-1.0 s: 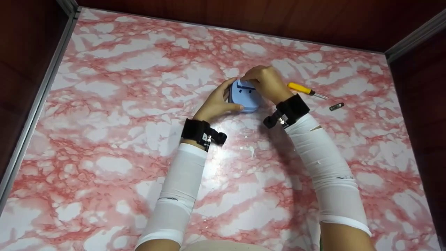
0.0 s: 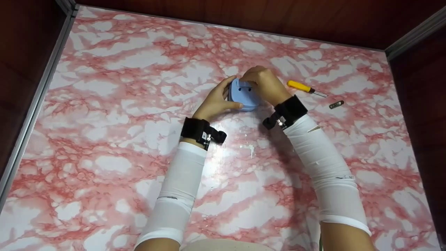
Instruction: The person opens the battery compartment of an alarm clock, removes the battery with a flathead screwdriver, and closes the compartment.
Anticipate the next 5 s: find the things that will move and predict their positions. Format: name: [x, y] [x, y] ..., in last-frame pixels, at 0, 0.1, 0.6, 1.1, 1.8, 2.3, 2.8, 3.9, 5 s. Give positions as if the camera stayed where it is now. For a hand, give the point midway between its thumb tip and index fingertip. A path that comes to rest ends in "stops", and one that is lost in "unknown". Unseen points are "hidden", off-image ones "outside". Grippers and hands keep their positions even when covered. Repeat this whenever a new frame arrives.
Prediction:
right hand: [246, 80] [246, 80] [246, 80] [246, 80] [246, 82] [249, 81] [249, 81] [255, 83] [257, 94]

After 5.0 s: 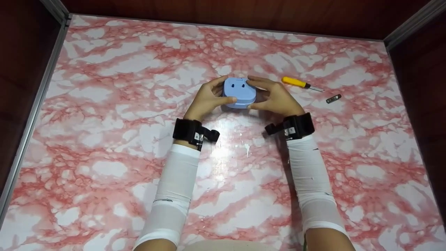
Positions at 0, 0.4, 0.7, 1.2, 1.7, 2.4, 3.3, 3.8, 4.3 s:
light blue alarm clock: [239, 93] [239, 90] [240, 87] [242, 82] [239, 86] [237, 89] stops
left hand: [235, 85] [231, 80] [232, 78] [231, 69] [230, 75] [228, 79] stops
right hand: [250, 92] [252, 87] [255, 82] [257, 76] [255, 77] [253, 81] stops

